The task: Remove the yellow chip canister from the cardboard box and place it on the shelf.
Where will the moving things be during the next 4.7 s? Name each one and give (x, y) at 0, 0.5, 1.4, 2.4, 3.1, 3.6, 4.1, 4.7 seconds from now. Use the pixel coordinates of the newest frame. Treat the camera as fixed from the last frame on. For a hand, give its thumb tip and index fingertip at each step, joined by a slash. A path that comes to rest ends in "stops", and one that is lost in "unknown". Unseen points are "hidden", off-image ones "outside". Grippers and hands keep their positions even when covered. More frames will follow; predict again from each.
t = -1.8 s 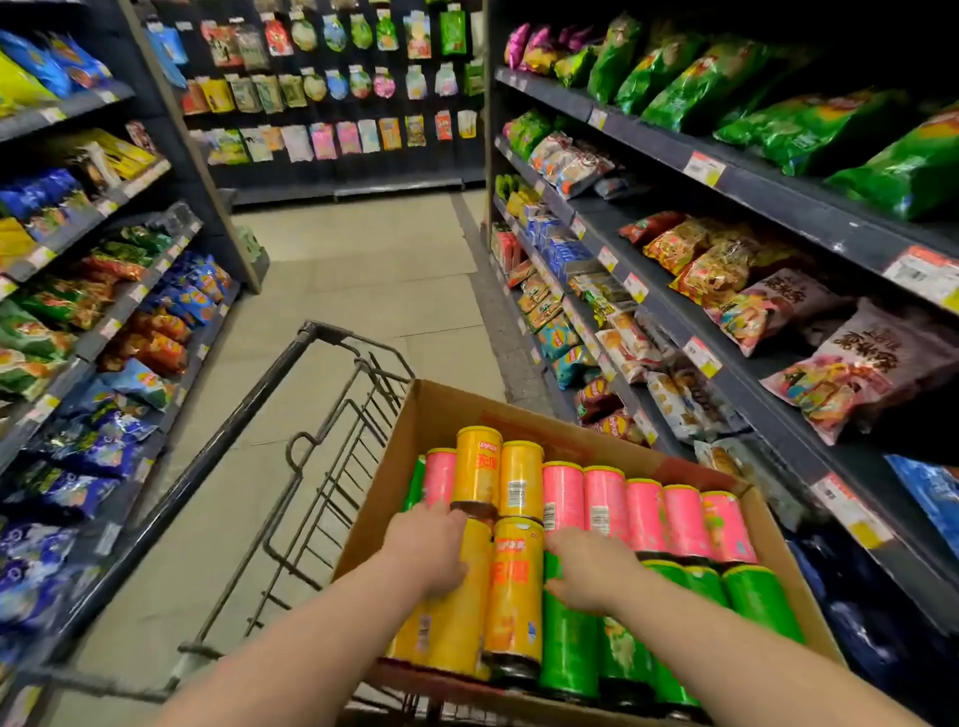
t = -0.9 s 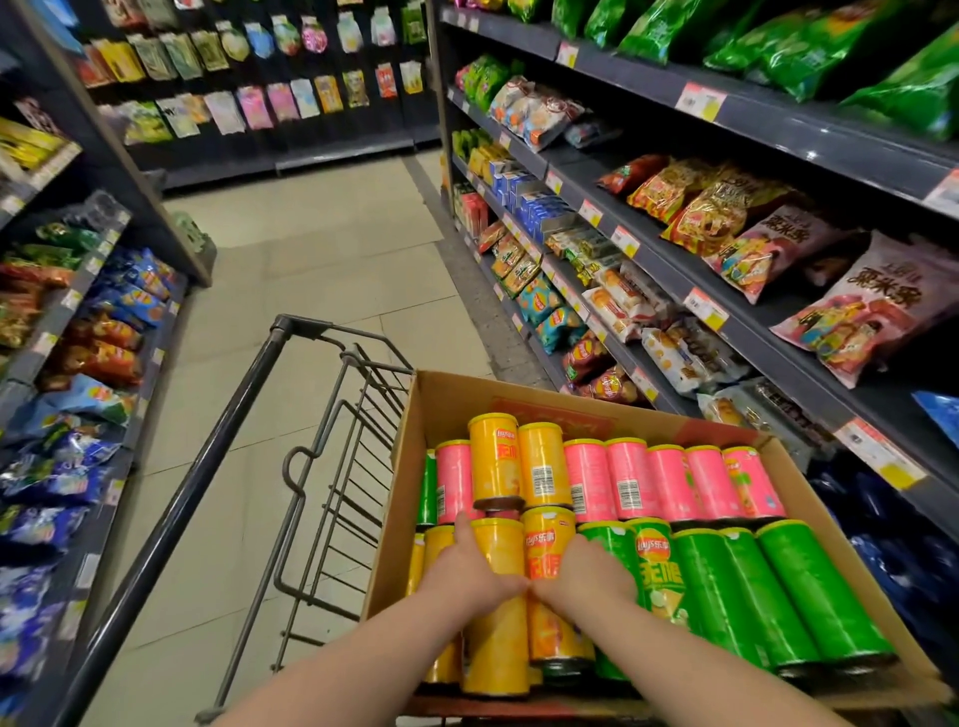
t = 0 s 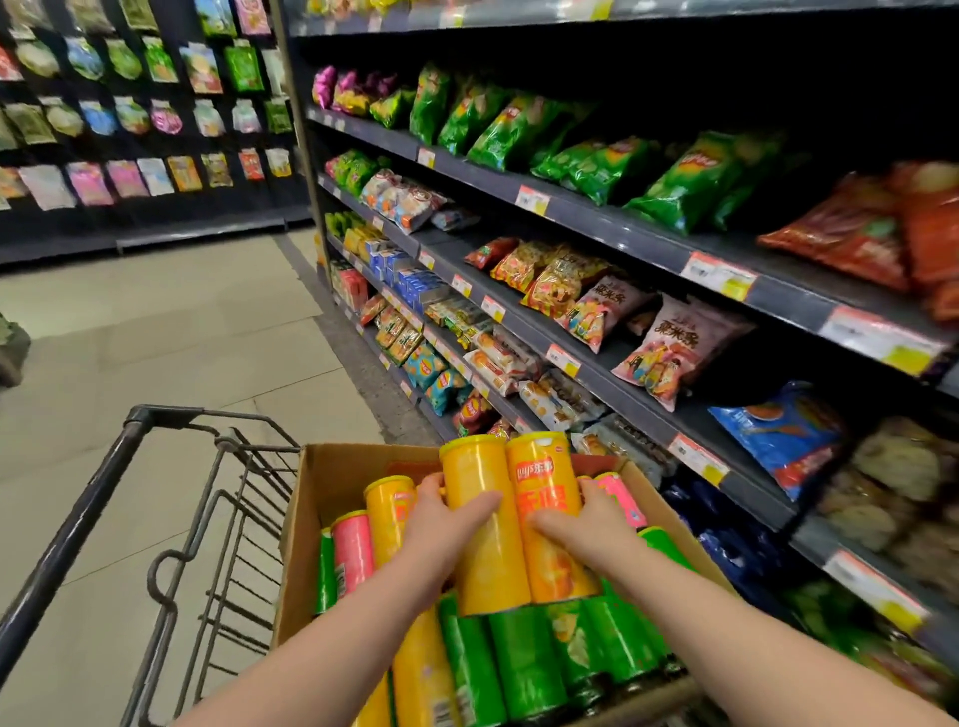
yellow chip canister: (551, 517) (827, 473) outside outside outside stops
yellow chip canister: (484, 525) (730, 458) outside outside outside outside outside outside
left hand: (503, 486)/(449, 466) (769, 428)/(711, 400) outside outside outside outside outside outside
right hand: (524, 512)/(555, 484) (800, 460)/(839, 439) outside outside outside outside outside outside

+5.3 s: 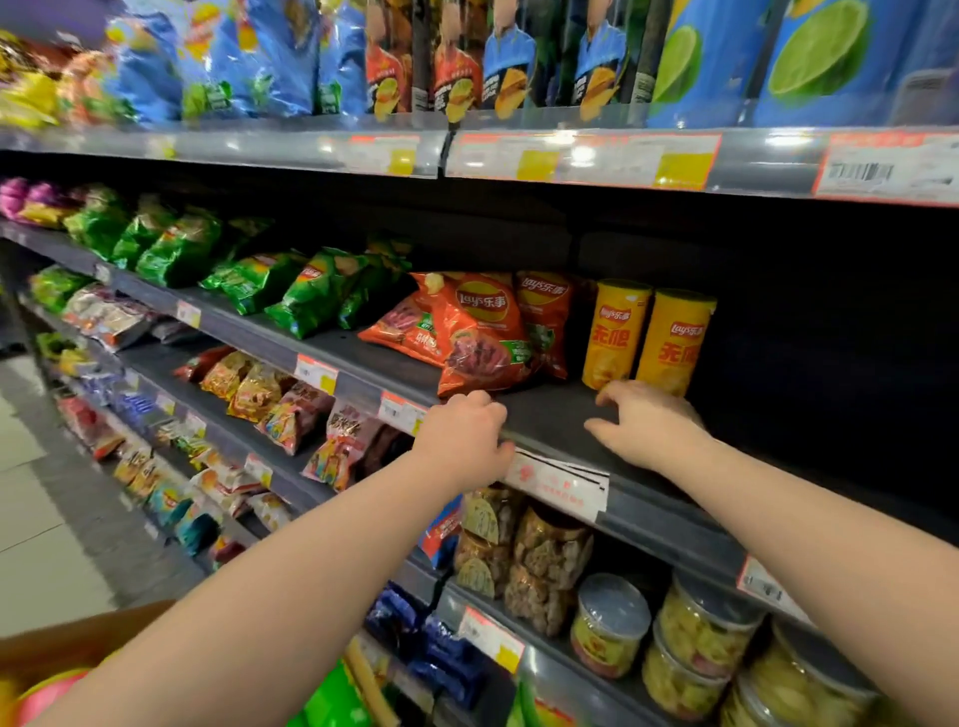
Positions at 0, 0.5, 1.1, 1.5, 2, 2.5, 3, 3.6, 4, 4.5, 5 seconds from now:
yellow chip canister: hidden hidden outside outside outside outside outside outside outside (259, 651) (546, 438)
yellow chip canister: hidden hidden outside outside outside outside outside outside outside (181, 639) (445, 459)
left hand: (512, 438)/(497, 425) (284, 585)/(277, 556) outside outside outside outside outside outside outside (198, 662)/(229, 601) (453, 482)/(451, 442)
right hand: (582, 413)/(596, 395) (368, 541)/(380, 504) outside/(172, 696) outside outside outside outside outside outside/(135, 680) (271, 603)/(308, 581) (535, 409)/(545, 394)

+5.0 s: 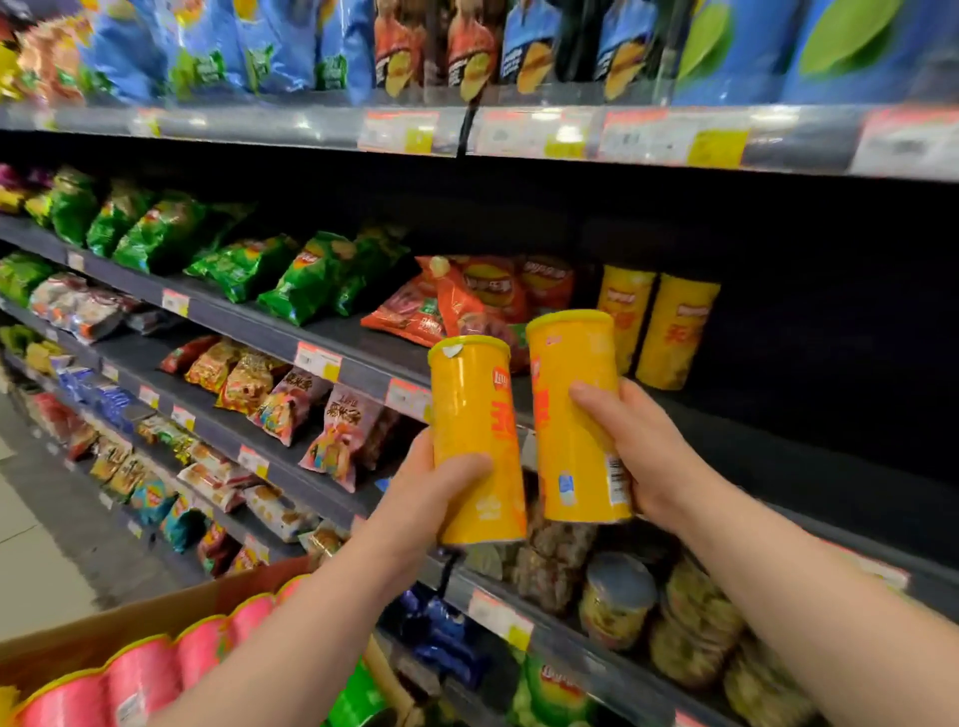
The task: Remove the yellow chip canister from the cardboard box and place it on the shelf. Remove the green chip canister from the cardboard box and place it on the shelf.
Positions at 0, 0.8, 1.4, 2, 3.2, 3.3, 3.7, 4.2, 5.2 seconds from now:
yellow chip canister: (580, 417) (623, 348) (615, 336) (614, 334) (614, 334) (614, 334) (614, 334) hidden hidden
yellow chip canister: (477, 441) (529, 396) (522, 374) (661, 368) (686, 352) (683, 351) (683, 351) hidden hidden
left hand: (487, 463)/(476, 425) (549, 411)/(514, 380) (543, 393)/(520, 362) (632, 418)/(614, 371) (596, 477)/(581, 447) (584, 484)/(569, 453) (414, 597)/(400, 554) outside outside
right hand: (568, 389)/(567, 375) (597, 369)/(643, 332) (601, 365)/(635, 344) (645, 359)/(667, 335) (661, 421)/(674, 401) (635, 430)/(643, 407) (449, 568)/(464, 545) outside outside

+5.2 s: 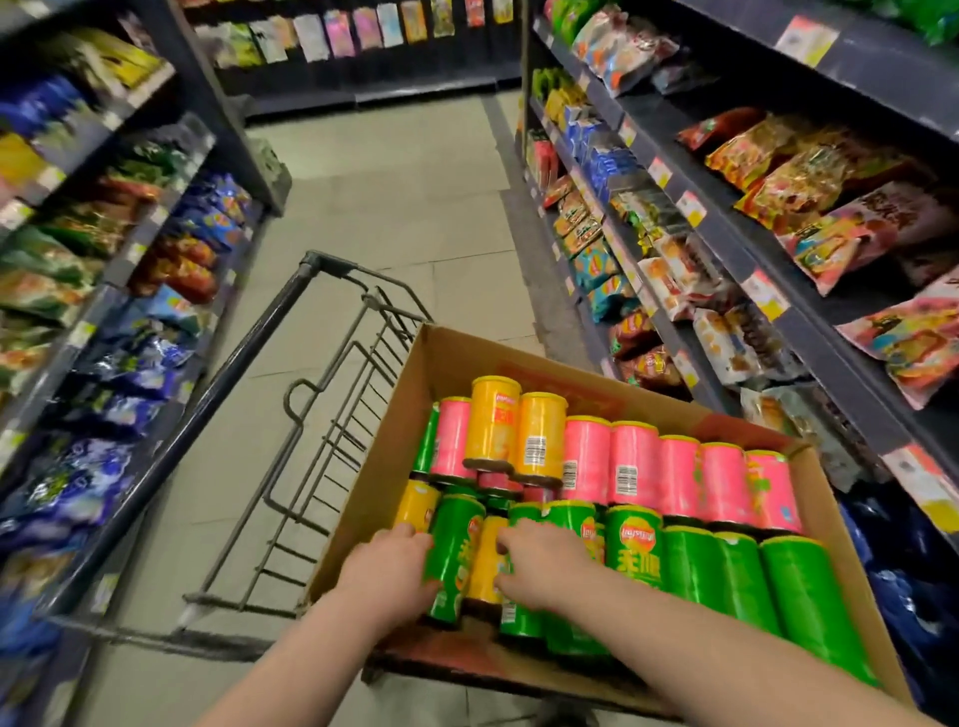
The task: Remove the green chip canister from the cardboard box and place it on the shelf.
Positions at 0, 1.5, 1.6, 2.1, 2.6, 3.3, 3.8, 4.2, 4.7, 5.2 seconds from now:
yellow chip canister: (412, 517) (419, 528) (425, 546) (499, 533) (593, 536) (590, 530) (618, 558) (751, 674) outside hidden
green chip canister: (451, 556) (451, 556) (451, 556) (451, 556) (440, 568) (454, 566) (501, 572) (628, 694) outside hidden
left hand: (445, 577)/(432, 539) (430, 561)/(390, 489) (445, 559)/(401, 493) (513, 545)/(495, 500) (471, 558)/(436, 527) (492, 558)/(454, 521) (544, 561)/(496, 466) (704, 702)/(619, 510) outside unknown
right hand: (497, 572)/(504, 544) (406, 509)/(427, 492) (417, 494)/(439, 476) (490, 485)/(507, 464) (582, 475)/(602, 471) (579, 464)/(598, 470) (612, 485)/(654, 482) (744, 612)/(769, 574) outside unknown

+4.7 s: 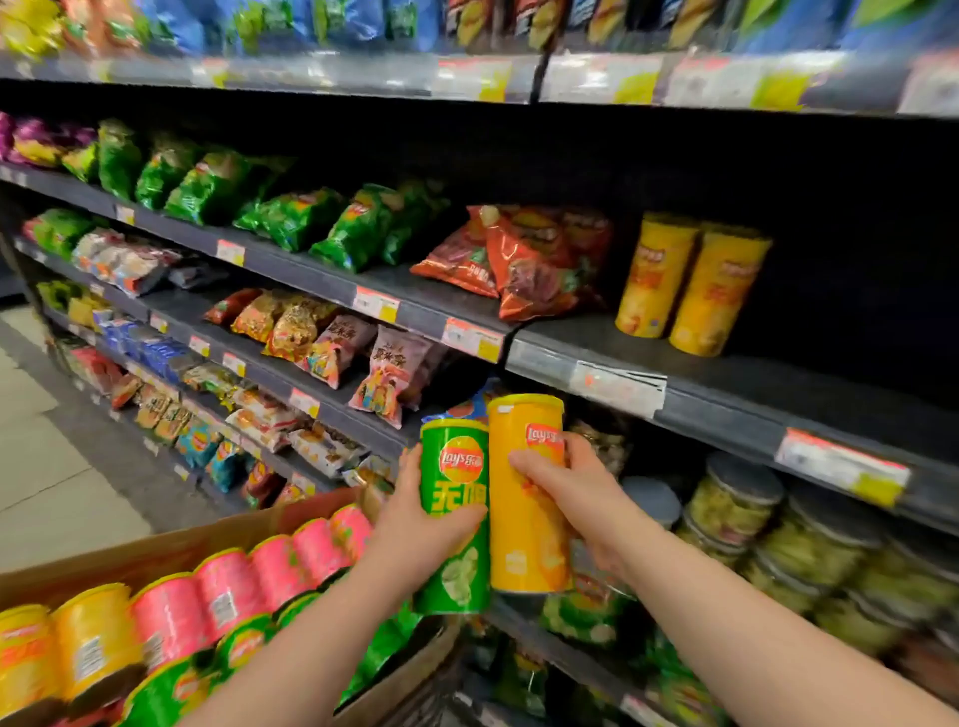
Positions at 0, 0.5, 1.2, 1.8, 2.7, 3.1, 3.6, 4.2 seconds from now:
yellow chip canister: (527, 493) (705, 297) (669, 302) (663, 295) stops
green chip canister: (454, 517) (636, 407) (625, 344) (735, 323) (801, 292) stops
left hand: (488, 502)/(435, 442) (629, 407)/(577, 345) (633, 357)/(585, 297) (754, 336)/(701, 262) (778, 420)/(738, 382) (777, 419)/(738, 383) (775, 426)/(736, 381) (655, 485)/(627, 450)
right hand: (509, 453)/(533, 434) (689, 268)/(726, 252) (647, 326)/(693, 294) (723, 366)/(723, 311) (763, 317)/(789, 296) (764, 309)/(782, 292) (777, 342)/(789, 329) (687, 449)/(676, 429)

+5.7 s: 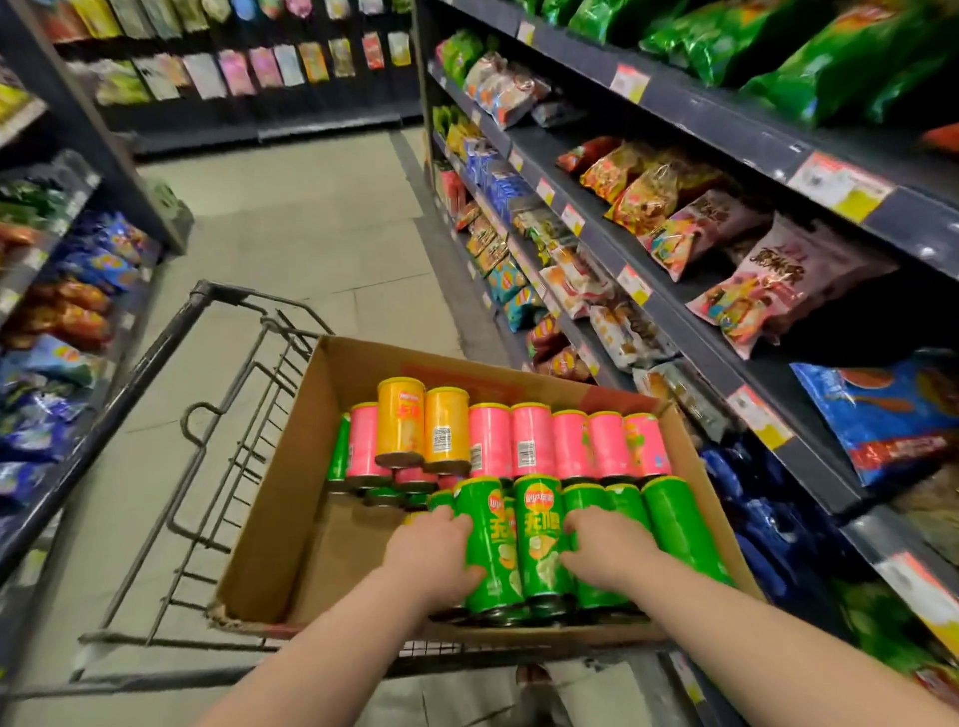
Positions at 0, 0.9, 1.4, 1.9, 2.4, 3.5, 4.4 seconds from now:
green chip canister: (489, 547) (488, 551) (467, 544) (444, 540) (423, 534) (525, 585) outside
green chip canister: (542, 544) (541, 540) (535, 546) (504, 543) (514, 536) (624, 594) hidden
left hand: (484, 566)/(465, 521) (511, 552)/(464, 537) (486, 551)/(452, 535) (465, 545)/(433, 523) (444, 543)/(409, 522) (561, 618)/(523, 564) outside
right hand: (558, 551)/(565, 524) (517, 546)/(560, 510) (514, 561)/(556, 519) (505, 579)/(533, 537) (500, 582)/(539, 531) (590, 607)/(643, 563) outside

